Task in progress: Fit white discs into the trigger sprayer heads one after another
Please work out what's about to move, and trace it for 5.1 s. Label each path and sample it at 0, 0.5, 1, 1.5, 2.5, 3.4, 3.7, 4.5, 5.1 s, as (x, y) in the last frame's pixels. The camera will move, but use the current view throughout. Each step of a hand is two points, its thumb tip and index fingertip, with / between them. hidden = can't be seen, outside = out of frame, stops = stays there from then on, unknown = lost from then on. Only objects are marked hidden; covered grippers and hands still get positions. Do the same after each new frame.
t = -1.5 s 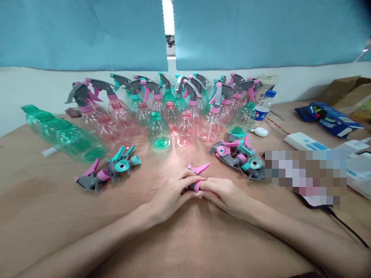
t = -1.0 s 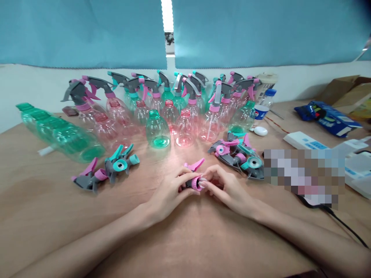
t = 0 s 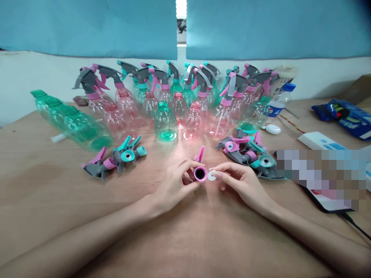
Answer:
pink and grey trigger sprayer head: (198, 171) (201, 176) (201, 177) (201, 176) (198, 181) (198, 181) (198, 180) (198, 176) (198, 175)
small white disc: (212, 175) (205, 182) (206, 182) (206, 180) hidden (205, 184) (205, 183) (204, 180) (203, 178)
left hand: (203, 182)/(204, 171) (205, 189)/(211, 176) (206, 189)/(211, 176) (205, 187)/(211, 171) (205, 191)/(215, 175) (203, 190)/(214, 174) (204, 190)/(214, 178) (202, 187)/(212, 168) (203, 186)/(210, 167)
right hand: (214, 174)/(209, 174) (210, 181)/(206, 181) (213, 179)/(214, 178) (215, 189)/(209, 182) (215, 187)/(210, 186) (214, 188)/(209, 183) (213, 187)/(210, 188) (206, 196)/(206, 175) (207, 199)/(204, 182)

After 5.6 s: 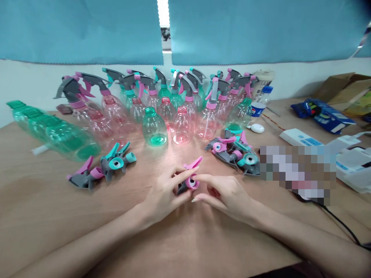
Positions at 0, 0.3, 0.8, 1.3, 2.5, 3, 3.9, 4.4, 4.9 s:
pink and grey trigger sprayer head: (188, 179) (192, 173) (243, 143) (222, 164) stops
teal and grey trigger sprayer head: (113, 163) (113, 163) (113, 163) (113, 163) (118, 169) (117, 166) (187, 181) stops
small white disc: (192, 181) (195, 174) (245, 143) hidden hidden hidden hidden hidden hidden
small white disc: (117, 163) (117, 163) (117, 163) (117, 163) hidden hidden (191, 184) stops
left hand: (191, 189)/(199, 170) (194, 180)/(197, 166) (240, 147)/(247, 139) (207, 157)/(215, 152) (135, 184)/(130, 164) (138, 177)/(130, 166) (193, 190)/(194, 182) stops
right hand: (196, 200)/(192, 181) (214, 180)/(210, 172) (219, 216)/(217, 202) (214, 193)/(213, 188) (204, 174)/(206, 162) (207, 172)/(207, 167) (195, 200)/(195, 186) (193, 201)/(196, 182) (196, 196)/(195, 184)

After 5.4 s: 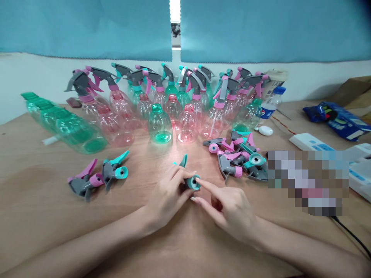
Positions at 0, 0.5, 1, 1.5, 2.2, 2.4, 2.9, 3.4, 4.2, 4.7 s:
teal and grey trigger sprayer head: (191, 178) (193, 181) (194, 178) (197, 188) (197, 184) (196, 183) (199, 185) (197, 183) stops
left hand: (194, 186)/(195, 179) (198, 189)/(198, 183) (194, 187)/(200, 175) (199, 198)/(209, 191) (201, 194)/(209, 186) (200, 195)/(206, 184) (201, 195)/(208, 185) (200, 194)/(207, 182) stops
right hand: (200, 200)/(197, 181) (201, 199)/(197, 185) (207, 190)/(203, 183) (210, 192)/(209, 189) (207, 193)/(217, 194) (207, 192)/(219, 193) (209, 198)/(218, 200) (210, 198)/(219, 207) (207, 194)/(210, 193) (206, 195)/(213, 193)

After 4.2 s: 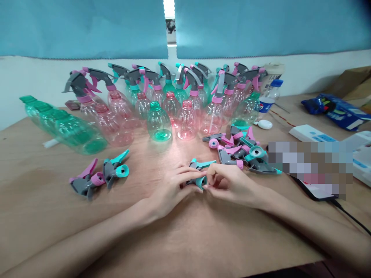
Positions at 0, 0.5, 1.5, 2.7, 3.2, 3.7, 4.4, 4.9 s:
teal and grey trigger sprayer head: (198, 177) (197, 176) (194, 173) (187, 162) (190, 164) (200, 174) stops
left hand: (201, 189)/(207, 178) (200, 187)/(206, 176) (200, 184)/(205, 174) (190, 170)/(190, 155) (192, 172)/(194, 159) (198, 183)/(207, 169) (201, 187)/(207, 171) (201, 186)/(208, 170)
right hand: (208, 188)/(211, 186) (207, 190)/(214, 186) (205, 182)/(210, 182) (212, 180)/(204, 180) (205, 184)/(205, 184) (210, 170)/(210, 179) (203, 178)/(215, 174) (215, 174)/(209, 181)

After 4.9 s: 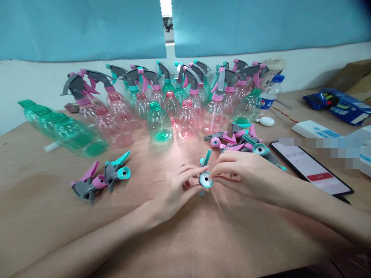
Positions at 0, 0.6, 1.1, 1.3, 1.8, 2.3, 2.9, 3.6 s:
teal and grey trigger sprayer head: (204, 176) (204, 175) (202, 175) (202, 175) (200, 173) (200, 172) (194, 167) (195, 166)
small white disc: (206, 179) (205, 178) (204, 178) (204, 178) hidden hidden (197, 170) (197, 168)
left hand: (204, 186)/(211, 169) (201, 184)/(212, 172) (203, 185)/(212, 172) (202, 184)/(210, 174) (200, 180)/(209, 170) (202, 180)/(207, 171) (197, 176)/(201, 165) (194, 173)/(202, 161)
right hand: (219, 174)/(213, 181) (216, 173)/(215, 180) (217, 175)/(218, 181) (216, 174)/(216, 180) (206, 175)/(207, 175) (209, 175)/(205, 179) (208, 174)/(202, 173) (202, 192)/(205, 179)

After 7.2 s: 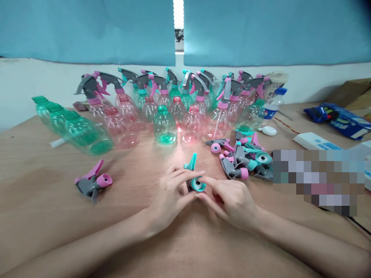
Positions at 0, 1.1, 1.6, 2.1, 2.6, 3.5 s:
right hand: (203, 195)/(199, 181) (201, 196)/(199, 177) (201, 197)/(198, 182) (202, 200)/(198, 180) (202, 199)/(197, 187) (206, 186)/(208, 192)

